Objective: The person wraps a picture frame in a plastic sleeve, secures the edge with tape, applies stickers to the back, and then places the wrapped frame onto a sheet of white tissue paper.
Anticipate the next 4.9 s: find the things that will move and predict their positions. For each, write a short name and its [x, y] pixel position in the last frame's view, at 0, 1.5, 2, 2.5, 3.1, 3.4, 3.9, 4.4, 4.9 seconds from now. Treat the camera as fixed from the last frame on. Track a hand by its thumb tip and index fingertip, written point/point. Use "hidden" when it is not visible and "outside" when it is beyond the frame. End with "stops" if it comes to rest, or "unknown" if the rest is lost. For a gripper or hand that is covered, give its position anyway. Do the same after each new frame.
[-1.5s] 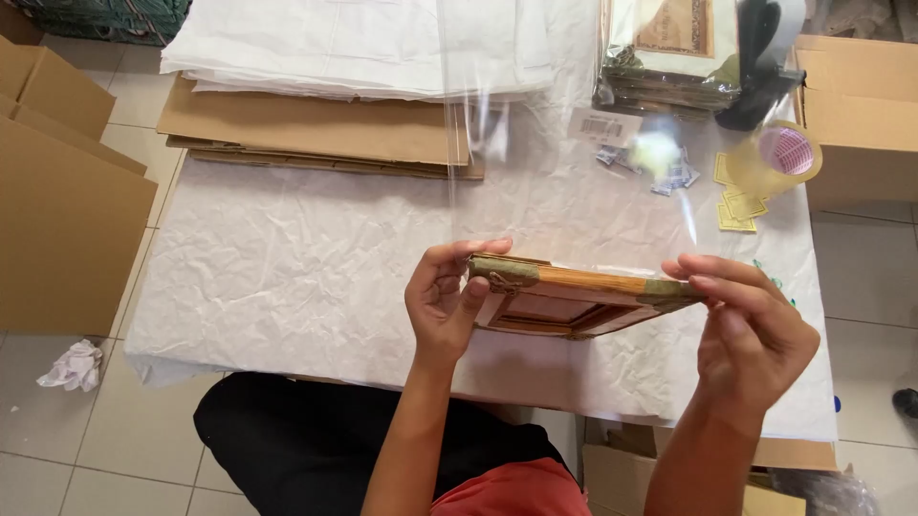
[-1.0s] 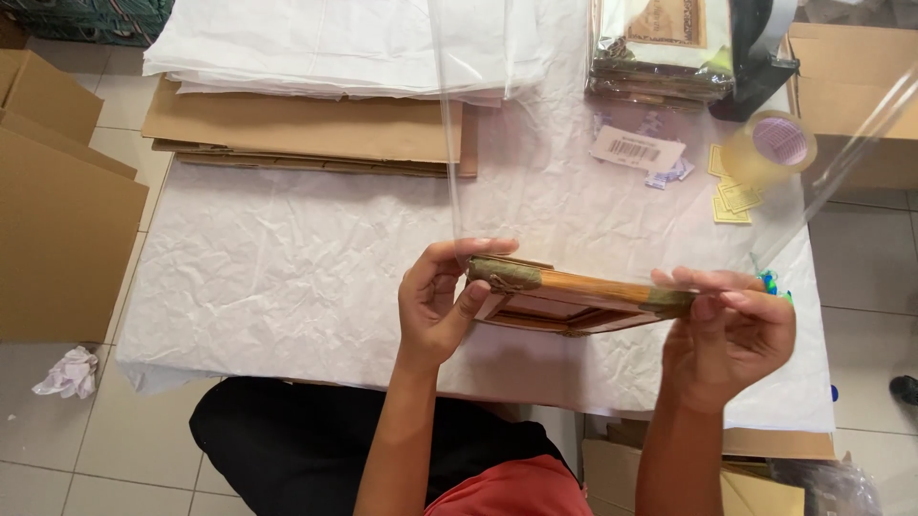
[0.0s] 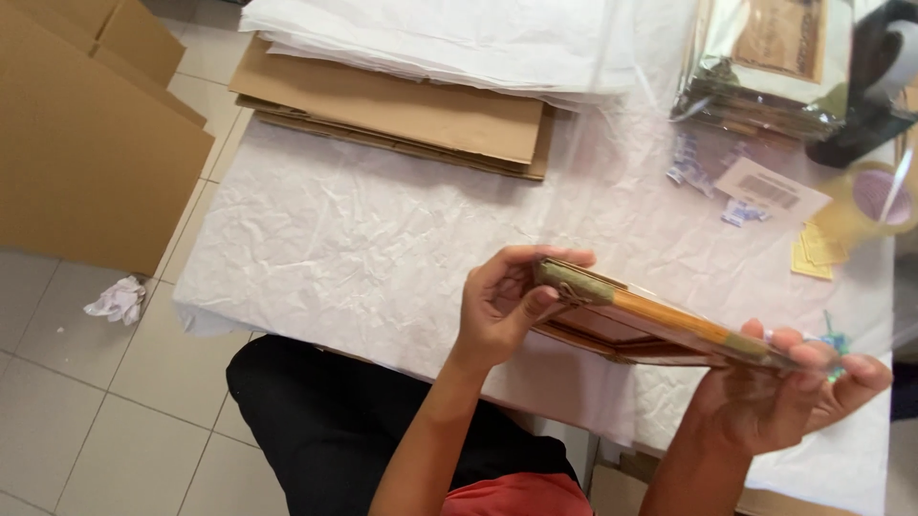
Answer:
picture frame with green corners and brown back: [638, 325] [596, 193] [600, 202] [579, 196] [654, 243] [643, 248] [649, 248] [643, 236] [649, 241]
clear plastic sleeve with barcode label: [724, 165] [669, 28] [650, 33] [608, 31] [628, 18] [623, 22] [621, 25] [608, 9] [610, 12]
left hand: [555, 293]/[561, 258] [531, 150]/[523, 119] [553, 157]/[491, 97] [736, 217]/[693, 221] [747, 153]/[714, 184] [745, 152]/[719, 190] [743, 156]/[718, 190] [726, 137]/[711, 166] [734, 148]/[710, 183]
right hand: [810, 374]/[847, 366] [732, 176]/[737, 148] [720, 191]/[743, 164] [750, 207]/[738, 227] [686, 207]/[729, 208] [671, 213]/[724, 214] [676, 212]/[734, 210] stops

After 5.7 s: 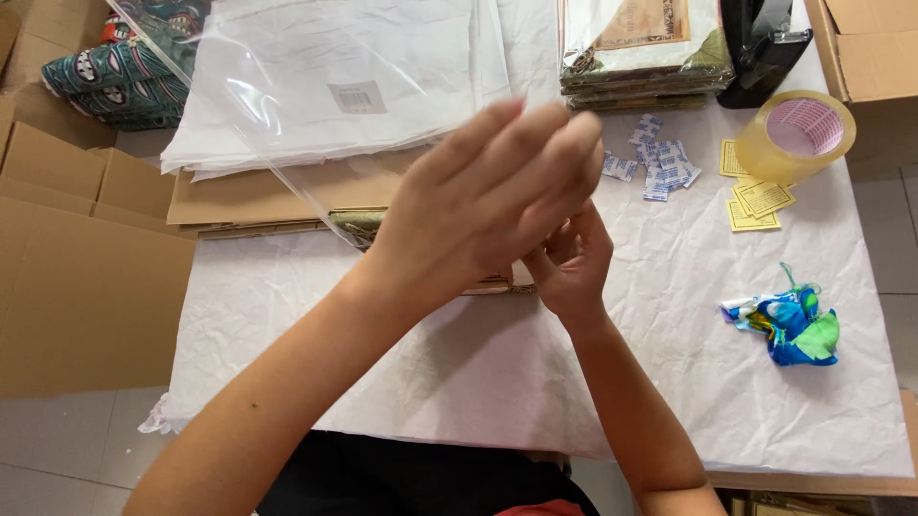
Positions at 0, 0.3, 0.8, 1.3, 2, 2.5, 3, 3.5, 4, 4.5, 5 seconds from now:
picture frame with green corners and brown back: [488, 278] [406, 238] [414, 247] [424, 236] [414, 230] [407, 228] [408, 226] [409, 225] [399, 232] stops
clear plastic sleeve with barcode label: [351, 112] [351, 110] [374, 105] [387, 95] [376, 89] [369, 88] [376, 92] [390, 94] [389, 98] [394, 103] [401, 108]
left hand: [556, 152]/[586, 154] [514, 230]/[516, 228] [505, 243]/[518, 229] [512, 246]/[522, 224] [498, 224]/[512, 204] [485, 229]/[506, 210] [510, 225]/[505, 214] [529, 238]/[503, 215] [529, 236]/[498, 221] [525, 242]/[495, 224] [520, 233]/[502, 227]
right hand: [513, 236]/[543, 218] [515, 229]/[529, 210] [511, 232]/[528, 205] [526, 234]/[533, 207] [525, 236]/[541, 202] [520, 233]/[535, 209] [545, 226]/[555, 214] [539, 228]/[543, 190] [511, 223]/[513, 203] [508, 220]/[518, 202] [505, 235]/[528, 204]

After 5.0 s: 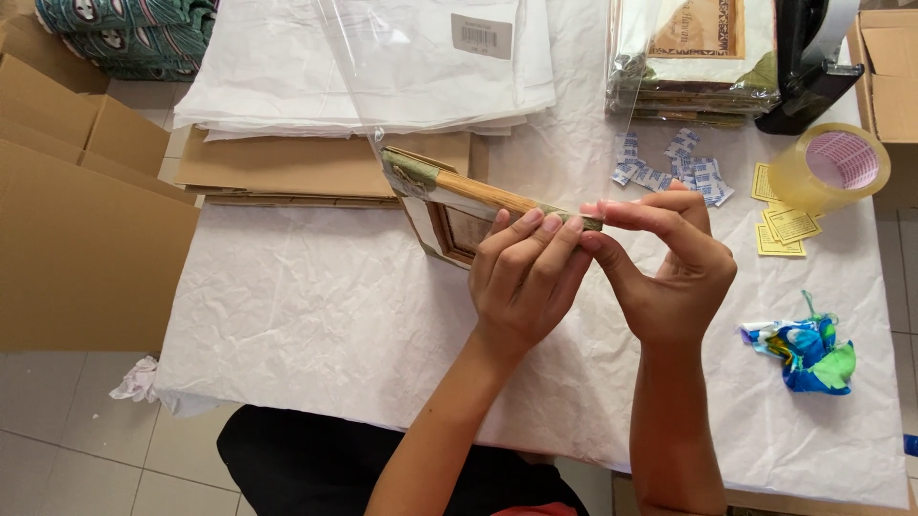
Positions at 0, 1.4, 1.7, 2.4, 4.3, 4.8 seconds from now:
picture frame with green corners and brown back: [465, 218] [474, 211] [474, 208] [476, 202] [506, 385] [495, 380]
clear plastic sleeve with barcode label: [485, 83] [497, 85] [500, 87] [498, 80] [468, 230] [529, 169]
left hand: [589, 231]/[579, 223] [588, 227]/[582, 216] [591, 235]/[586, 219] [597, 239]/[580, 212] [407, 323]/[408, 307] [406, 301]/[418, 270]
right hand: [575, 231]/[604, 202] [585, 231]/[626, 206] [588, 232]/[629, 213] [602, 234]/[615, 198] [562, 287]/[599, 246] [562, 273]/[574, 233]

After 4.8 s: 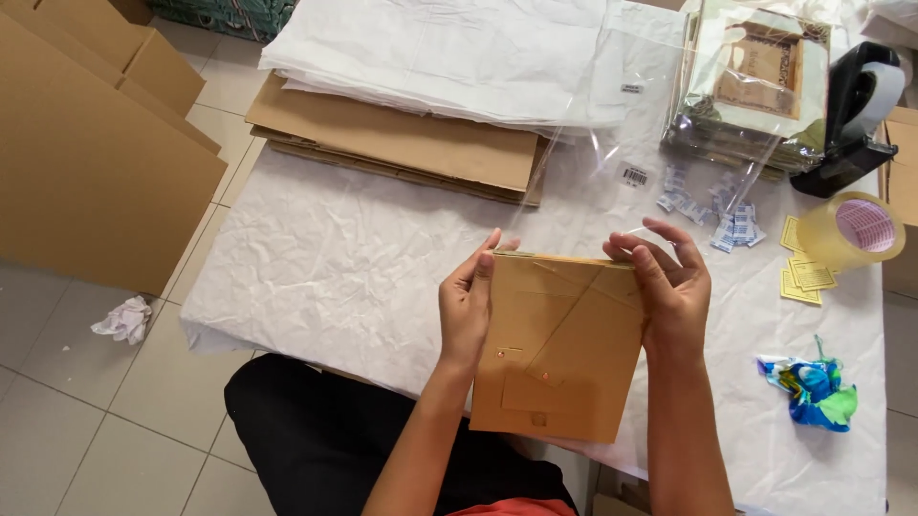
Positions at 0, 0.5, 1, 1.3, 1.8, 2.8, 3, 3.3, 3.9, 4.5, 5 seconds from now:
clear plastic sleeve with barcode label: [631, 155] [601, 165] [599, 183] [609, 177] [615, 171] [613, 168] [609, 177] stops
left hand: [491, 254]/[499, 231] [517, 266]/[496, 230] [490, 255]/[493, 246] [503, 258]/[500, 248] [511, 259]/[508, 253] [510, 248]/[503, 247] [516, 258]/[508, 249] [522, 263]/[501, 249] [528, 266]/[510, 247] [525, 265]/[512, 250] [529, 266]/[511, 261]
right hand: [637, 255]/[648, 225] [635, 257]/[629, 220] [610, 251]/[615, 223] [624, 245]/[624, 219] [657, 235]/[630, 217] [640, 244]/[618, 222] [627, 244]/[623, 220] [618, 245]/[632, 224] [638, 237]/[629, 223] [568, 273]/[564, 231] [545, 253]/[534, 248]

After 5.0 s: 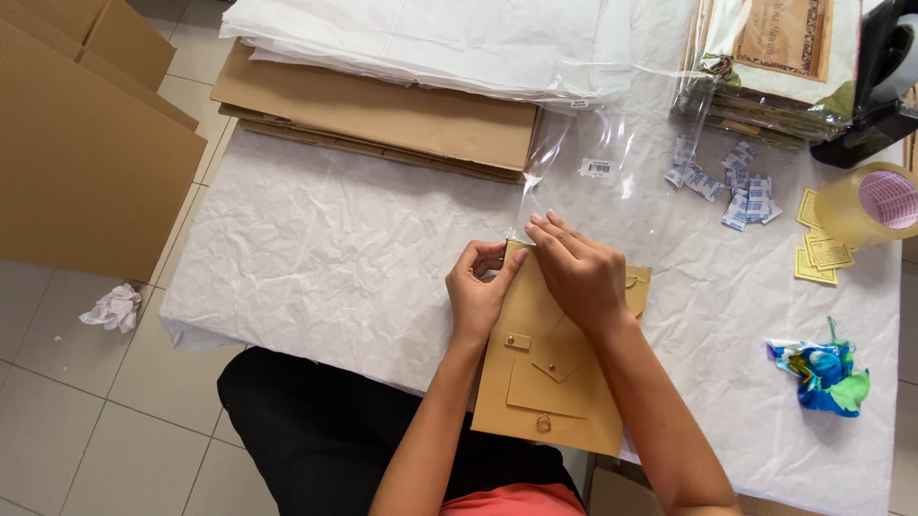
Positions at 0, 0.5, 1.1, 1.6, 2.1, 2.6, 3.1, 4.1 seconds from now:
picture frame with green corners and brown back: [556, 348] [561, 348] [560, 347] [559, 346] [559, 341] [582, 307] [591, 298] [571, 301]
clear plastic sleeve with barcode label: [608, 158] [612, 160] [613, 158] [607, 158] [604, 159] [654, 128] [705, 105] [731, 345]
left hand: [525, 253]/[506, 247] [526, 255]/[515, 243] [525, 256]/[517, 242] [519, 255]/[500, 231] [521, 252]/[514, 232] [528, 232]/[519, 201] [476, 224]/[521, 200] [523, 226]/[536, 207]
right hand: [541, 240]/[530, 235] [542, 229]/[535, 234] [533, 230]/[530, 233] [529, 237]/[524, 241] [672, 210]/[676, 200] [689, 233]/[684, 220] [738, 263]/[727, 245] [783, 254]/[817, 285]

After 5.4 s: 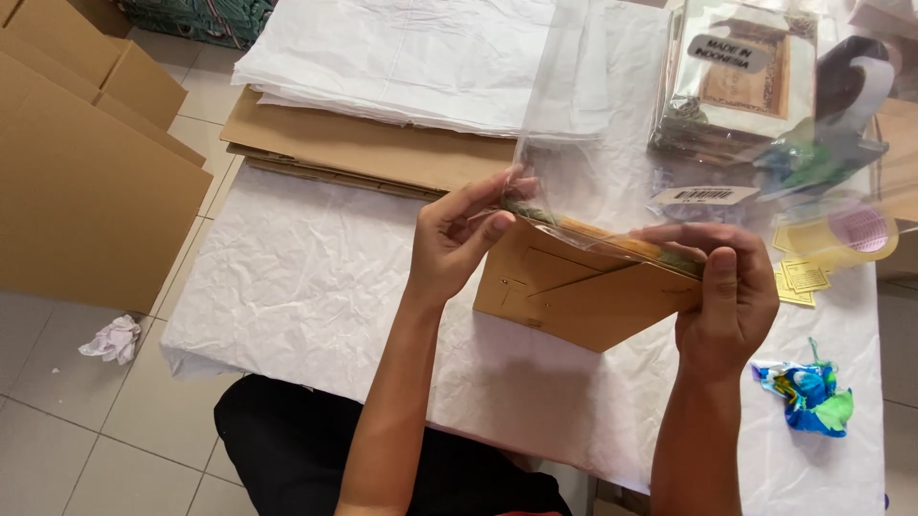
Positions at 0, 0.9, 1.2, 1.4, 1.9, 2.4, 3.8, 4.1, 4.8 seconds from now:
picture frame with green corners and brown back: [581, 282] [577, 278] [581, 277] [583, 277] [589, 279] [588, 278] [537, 285] [531, 282] [546, 298]
clear plastic sleeve with barcode label: [681, 129] [661, 127] [668, 117] [671, 117] [670, 141] [670, 119] [617, 76] [611, 72] [563, 100]
left hand: [513, 217]/[513, 171] [493, 187]/[516, 183] [505, 198]/[516, 186] [510, 197]/[521, 187] [509, 203]/[518, 190] [507, 207]/[516, 195] [502, 211]/[500, 179] [497, 216]/[487, 178] [511, 236]/[491, 187]
right hand: [722, 249]/[699, 240] [728, 246]/[679, 246] [727, 247]/[681, 244] [747, 247]/[688, 243] [744, 259]/[685, 245] [739, 254]/[684, 239] [506, 193]/[516, 202] [504, 188]/[515, 196] [529, 206]/[518, 213]

